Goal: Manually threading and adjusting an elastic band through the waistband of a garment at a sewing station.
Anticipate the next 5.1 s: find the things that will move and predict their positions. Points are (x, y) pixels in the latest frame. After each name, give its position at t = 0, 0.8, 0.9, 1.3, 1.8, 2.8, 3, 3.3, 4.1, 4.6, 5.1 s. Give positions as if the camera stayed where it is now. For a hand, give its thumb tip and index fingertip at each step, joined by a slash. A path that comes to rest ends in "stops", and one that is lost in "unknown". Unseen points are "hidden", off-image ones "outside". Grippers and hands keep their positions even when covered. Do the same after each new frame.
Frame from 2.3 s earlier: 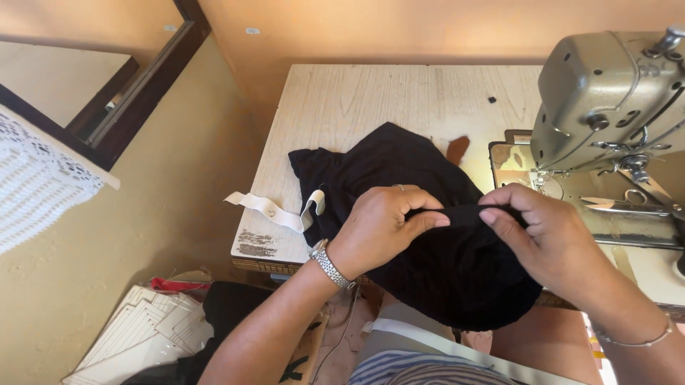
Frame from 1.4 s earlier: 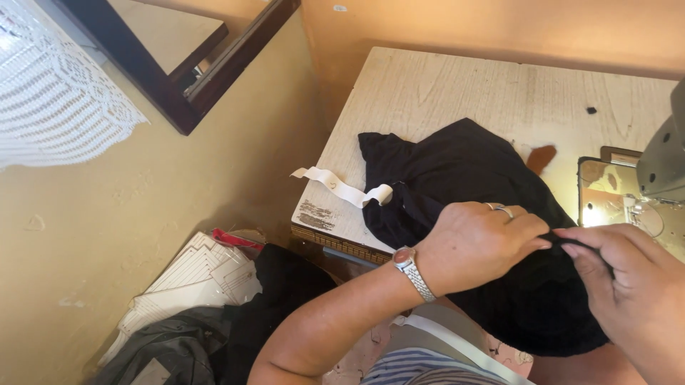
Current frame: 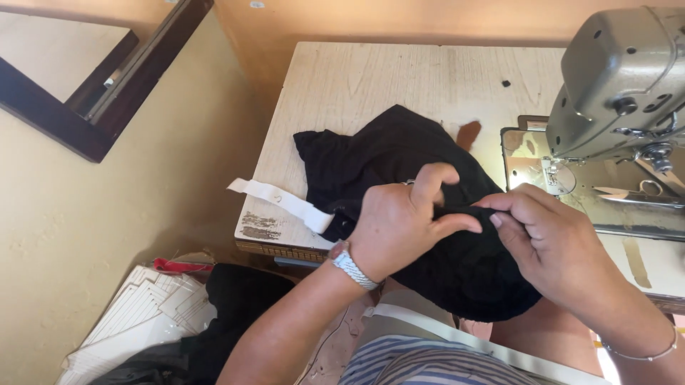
black garment: (412, 171) (413, 169) (417, 175) (414, 172) (416, 171) (428, 173) (425, 202) (431, 204) (412, 204) (424, 203) (428, 195)
white elastic band: (284, 200) (284, 207) (285, 209) (285, 208) (281, 214) (287, 213) (267, 209) (273, 211) (258, 222) (274, 213) (386, 312)
left hand: (479, 236)/(448, 177) (468, 233)/(446, 186) (450, 219)/(438, 205) (461, 205)/(452, 204) (449, 207)/(437, 203) (422, 189)/(442, 195) (400, 167)/(405, 176) (412, 168)/(415, 180) (363, 158)/(365, 170) (417, 160)/(431, 150) (412, 121)/(382, 131)
right hand: (498, 219)/(481, 206) (499, 213)/(481, 200) (508, 208)/(488, 197) (479, 220)/(466, 171) (483, 208)/(463, 193) (460, 216)/(468, 174) (455, 234)/(475, 217) (439, 207)/(466, 159) (472, 203)/(475, 193) (460, 191)/(455, 170) (489, 199)/(496, 179)

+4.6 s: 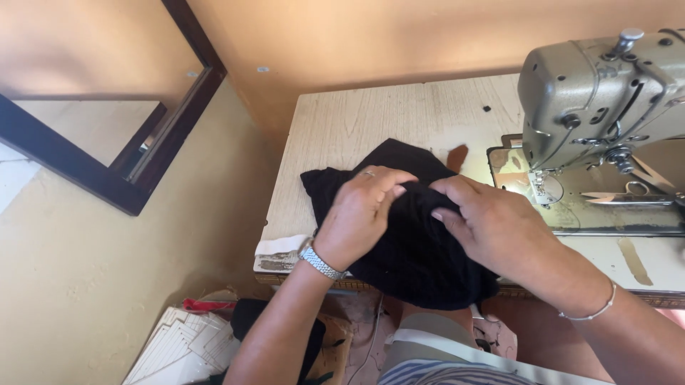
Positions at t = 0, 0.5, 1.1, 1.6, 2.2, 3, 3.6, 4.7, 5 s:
black garment: (412, 225) (407, 216) outside outside outside outside outside outside (483, 361)
white elastic band: (280, 246) (381, 324) outside outside outside outside outside outside outside
left hand: (400, 187)/(412, 178) (379, 158)/(357, 168) outside/(594, 382) (467, 338)/(451, 349) outside outside outside outside (473, 356)/(461, 341)
right hand: (443, 210)/(437, 192) (465, 215)/(469, 197) (637, 382)/(600, 369) (678, 377)/(663, 381) outside outside outside outside (556, 325)/(526, 293)

